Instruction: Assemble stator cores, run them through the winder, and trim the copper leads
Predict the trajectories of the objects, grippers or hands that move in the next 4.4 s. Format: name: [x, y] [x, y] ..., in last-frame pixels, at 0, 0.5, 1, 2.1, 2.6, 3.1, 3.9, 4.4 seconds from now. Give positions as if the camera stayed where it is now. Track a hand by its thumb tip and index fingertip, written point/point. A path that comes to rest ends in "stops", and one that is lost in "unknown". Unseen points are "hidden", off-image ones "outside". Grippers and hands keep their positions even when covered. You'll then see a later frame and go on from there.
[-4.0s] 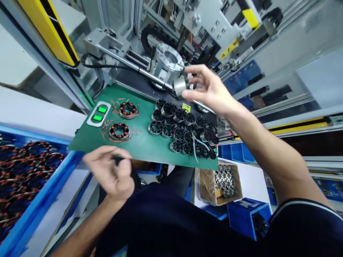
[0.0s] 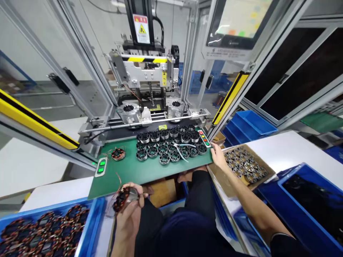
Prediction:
copper-wound stator: [123, 199] [159, 219] [164, 218] [163, 215] [166, 211] [163, 210] [166, 205] [170, 221]
left hand: [135, 197]/[131, 187] [173, 223]/[165, 205] [180, 222]/[167, 203] [179, 215]/[166, 204] [183, 222]/[174, 203] [177, 206]/[165, 197] [169, 205]/[171, 200] [187, 234]/[172, 195]
right hand: [207, 144]/[210, 140] [212, 146]/[210, 143] [183, 214]/[177, 207] [178, 215]/[174, 209] [181, 248]/[185, 237] [185, 209]/[182, 207] [181, 225]/[181, 221] [182, 205]/[180, 212]

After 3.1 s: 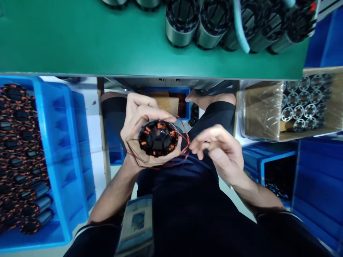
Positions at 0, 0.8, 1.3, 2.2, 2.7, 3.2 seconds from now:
copper-wound stator: [159, 138] [168, 132] [171, 157] [165, 159] [172, 156] [173, 169]
left hand: [189, 139]/[165, 115] [174, 135]/[177, 124] [194, 172]/[182, 116] [198, 168]/[177, 141] [194, 163]/[182, 143] [204, 187]/[190, 156]
right hand: [208, 151]/[200, 142] [192, 170]/[193, 163] [198, 138]/[188, 143] [201, 169]/[195, 171] [207, 165]/[189, 132] [196, 164]/[200, 168]

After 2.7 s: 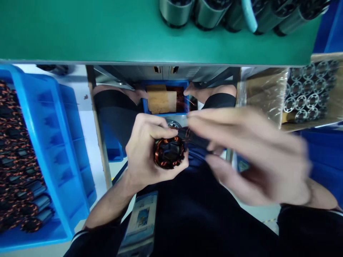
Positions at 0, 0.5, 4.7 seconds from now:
copper-wound stator: [170, 151] [171, 165] [111, 36]
left hand: [193, 158]/[180, 137] [204, 183]/[189, 150] unknown
right hand: [208, 160]/[187, 123] [196, 159]/[200, 163] [236, 108]/[222, 103]

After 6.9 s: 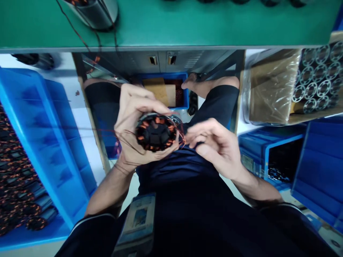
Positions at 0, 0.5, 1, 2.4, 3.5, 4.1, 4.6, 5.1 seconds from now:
copper-wound stator: hidden [171, 142] [161, 124] [172, 155] [155, 150] [172, 147] [167, 166] [186, 143]
right hand: [193, 151]/[190, 139] [180, 149]/[190, 141] [182, 156]/[187, 147] [194, 133]/[199, 131] [192, 157]/[192, 151] [198, 133]/[171, 119] [188, 158]/[193, 163] [198, 150]/[205, 154]

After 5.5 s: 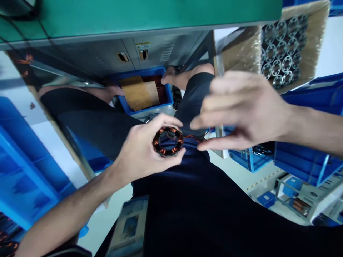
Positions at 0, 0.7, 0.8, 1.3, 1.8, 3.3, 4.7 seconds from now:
copper-wound stator: [168, 141] [154, 152] [141, 152] [131, 151] [111, 148] [115, 122] hidden
wire cutters with light-blue handles: hidden hidden hidden outside hidden [158, 132] [120, 96]
left hand: [180, 148]/[183, 136] [167, 154]/[168, 147] [142, 144]/[158, 145] [138, 147]/[138, 139] [123, 144]/[111, 129] [119, 128]/[114, 133] unknown
right hand: [197, 143]/[199, 130] [188, 132]/[204, 138] [194, 114]/[209, 119] outside unknown

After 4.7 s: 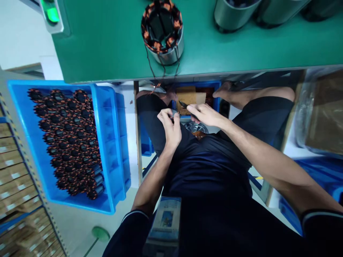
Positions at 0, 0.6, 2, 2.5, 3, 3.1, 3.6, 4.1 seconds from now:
copper-wound stator: hidden [195, 143] [190, 138] [191, 137] [191, 136] [190, 135] [194, 138] [194, 139]
wire cutters with light-blue handles: [188, 109] [218, 146] [216, 144] [217, 146] [218, 146] [215, 142] [217, 142] [213, 140]
right hand: [182, 109]/[191, 119] [202, 160]/[203, 156] [217, 144]/[195, 126] [216, 144]/[199, 129] [215, 143]/[200, 133] [214, 141]/[199, 129] [216, 141]/[199, 122] [211, 138]/[194, 126]

